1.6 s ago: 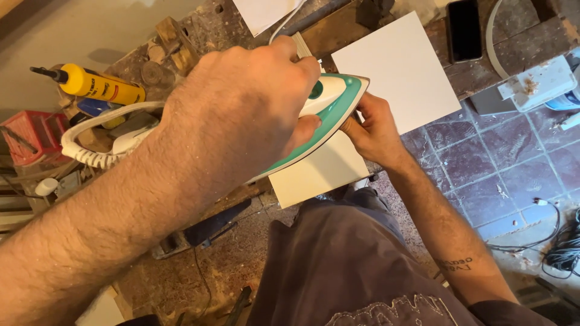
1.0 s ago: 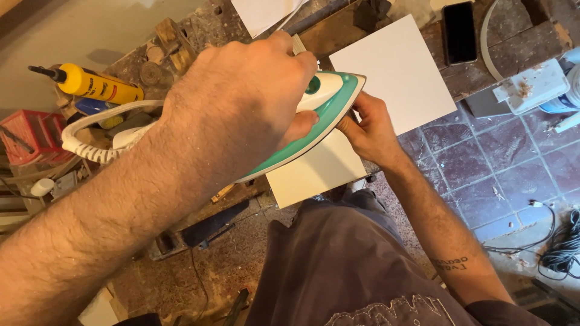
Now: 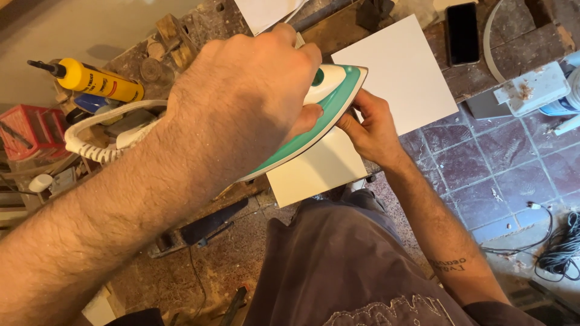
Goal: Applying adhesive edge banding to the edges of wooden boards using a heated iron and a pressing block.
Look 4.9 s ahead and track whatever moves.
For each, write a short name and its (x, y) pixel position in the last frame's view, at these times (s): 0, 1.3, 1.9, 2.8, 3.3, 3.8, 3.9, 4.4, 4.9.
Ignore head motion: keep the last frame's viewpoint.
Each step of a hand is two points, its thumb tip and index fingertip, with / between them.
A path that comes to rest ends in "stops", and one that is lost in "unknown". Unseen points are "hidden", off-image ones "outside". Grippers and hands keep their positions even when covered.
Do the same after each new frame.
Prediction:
teal and white clothes iron: (285, 120) (286, 120) (284, 120) (252, 132) (235, 137) (225, 136) (226, 140) (221, 138) (199, 150)
left hand: (322, 106)/(298, 72) (320, 107)/(295, 71) (319, 108)/(297, 70) (282, 129)/(259, 83) (265, 140)/(233, 90) (256, 138)/(229, 94) (256, 138)/(228, 97) (253, 138)/(224, 99) (232, 151)/(194, 110)
right hand: (330, 111)/(328, 101) (330, 112)/(327, 99) (330, 112)/(327, 97) (328, 119)/(332, 104) (329, 117)/(331, 99) (320, 120)/(322, 92) (319, 119)/(321, 94) (322, 113)/(327, 97) (322, 114)/(328, 97)

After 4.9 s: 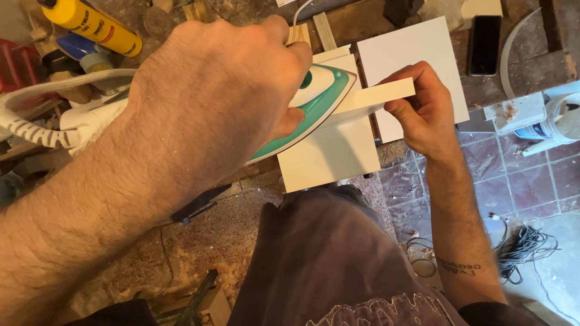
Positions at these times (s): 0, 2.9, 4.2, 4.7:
teal and white clothes iron: (267, 120) (290, 112) (157, 154) (110, 144)
white square board with banded edge: (343, 112) (349, 114) (327, 119) (344, 107)
left hand: (304, 126)/(273, 72) (279, 45)/(269, 52) (154, 152)/(141, 123) (106, 145)/(78, 132)
right hand: (388, 101)/(392, 85) (384, 101)/(391, 82) (383, 112)/(394, 95) (402, 89)/(409, 78)

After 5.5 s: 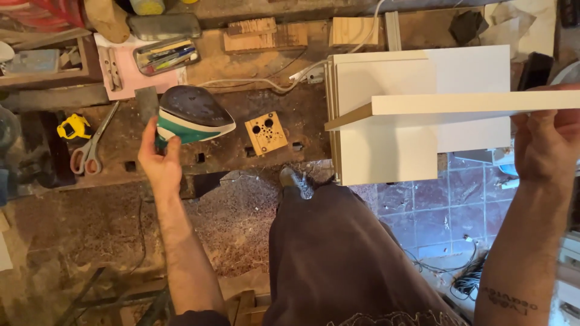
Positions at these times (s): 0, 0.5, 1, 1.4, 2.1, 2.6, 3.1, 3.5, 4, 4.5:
white square board with banded edge: (458, 110) (458, 106) (463, 110) (473, 114) (434, 109) (491, 115) (482, 116) (408, 121) (533, 112) (472, 110)
wooden block with drilled holes: (266, 133) (264, 128) (294, 110) (332, 102) (501, 107) (388, 116) (316, 102) (492, 117) (458, 110) (317, 123)
left hand: (176, 137)/(156, 118) (301, 156)/(284, 107) (359, 144)/(316, 66) (422, 169)/(445, 46) outside (503, 161)/(526, 62) (425, 164)/(416, 60) (566, 157)/outside (545, 154)/outside (419, 175)/(401, 60)
right hand: (544, 103)/(548, 93) (547, 105)/(547, 100) (557, 105)/(553, 98) (561, 106)/(553, 99) (535, 118)/(532, 111) (565, 112)/(543, 101) (579, 118)/(549, 104) (549, 114)/(558, 90) (567, 116)/(553, 102) (570, 106)/(553, 99)

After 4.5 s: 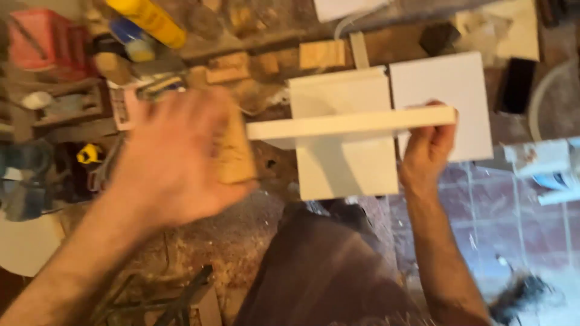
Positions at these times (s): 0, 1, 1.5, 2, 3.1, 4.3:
white square board with banded edge: (349, 127) (357, 127) (347, 133) hidden (374, 129) (336, 126)
wooden block with drilled holes: (230, 145) (341, 130) (239, 149) (463, 113) (242, 162) (236, 158)
left hand: (256, 189)/(228, 94) (339, 146)/(336, 107) (259, 187)/(230, 89) (443, 155)/(472, 73) (249, 177)/(233, 142) (289, 132)/(286, 138)
right hand: (427, 119)/(421, 112) (431, 127)/(424, 114) (429, 125)/(427, 112) (423, 129)/(419, 113) (422, 134)/(419, 121) (381, 79)/(392, 78)

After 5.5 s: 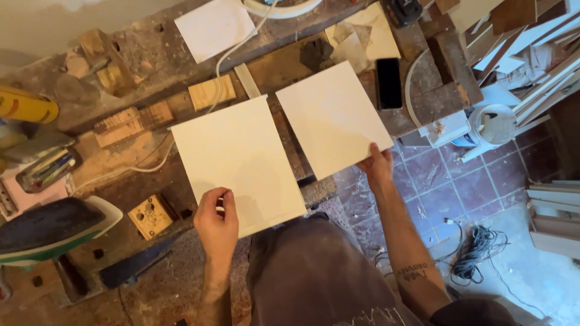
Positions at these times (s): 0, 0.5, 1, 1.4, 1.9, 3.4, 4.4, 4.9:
white square board with bare edge: (334, 120) (345, 88) (208, 166) (103, 273) (172, 278) (203, 202) (193, 211) (193, 211)
white edge banding strip: (406, 86) (406, 86) (406, 86) (406, 86) (406, 86) (406, 86) (409, 80) (436, 68)
left hand: (225, 194)/(226, 192) (219, 196)/(219, 191) (165, 231)/(160, 211) (95, 265)/(21, 236) (126, 223)/(161, 218) (62, 302)/outside unknown
right hand: (374, 141)/(375, 146) (412, 127)/(416, 125) (347, 175)/(347, 155) (301, 253)/(314, 184) (273, 256)/(271, 214) (267, 187)/(267, 185) (413, 129)/(421, 124) (436, 96)/(438, 96)

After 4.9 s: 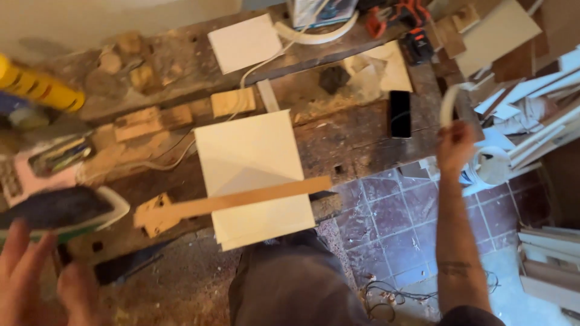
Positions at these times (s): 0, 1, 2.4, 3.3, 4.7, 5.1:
white square board with bare edge: (234, 201) (257, 199) (267, 197) (261, 201) (253, 199) (244, 200)
white edge banding strip: (448, 104) (227, 203) (242, 200) (239, 201) (221, 207) (212, 213)
right hand: (448, 128)/(451, 129) (306, 191)/(302, 168) (323, 197)/(318, 178) (265, 210)/(258, 206) (223, 215)/(221, 215) (221, 216)/(215, 224)

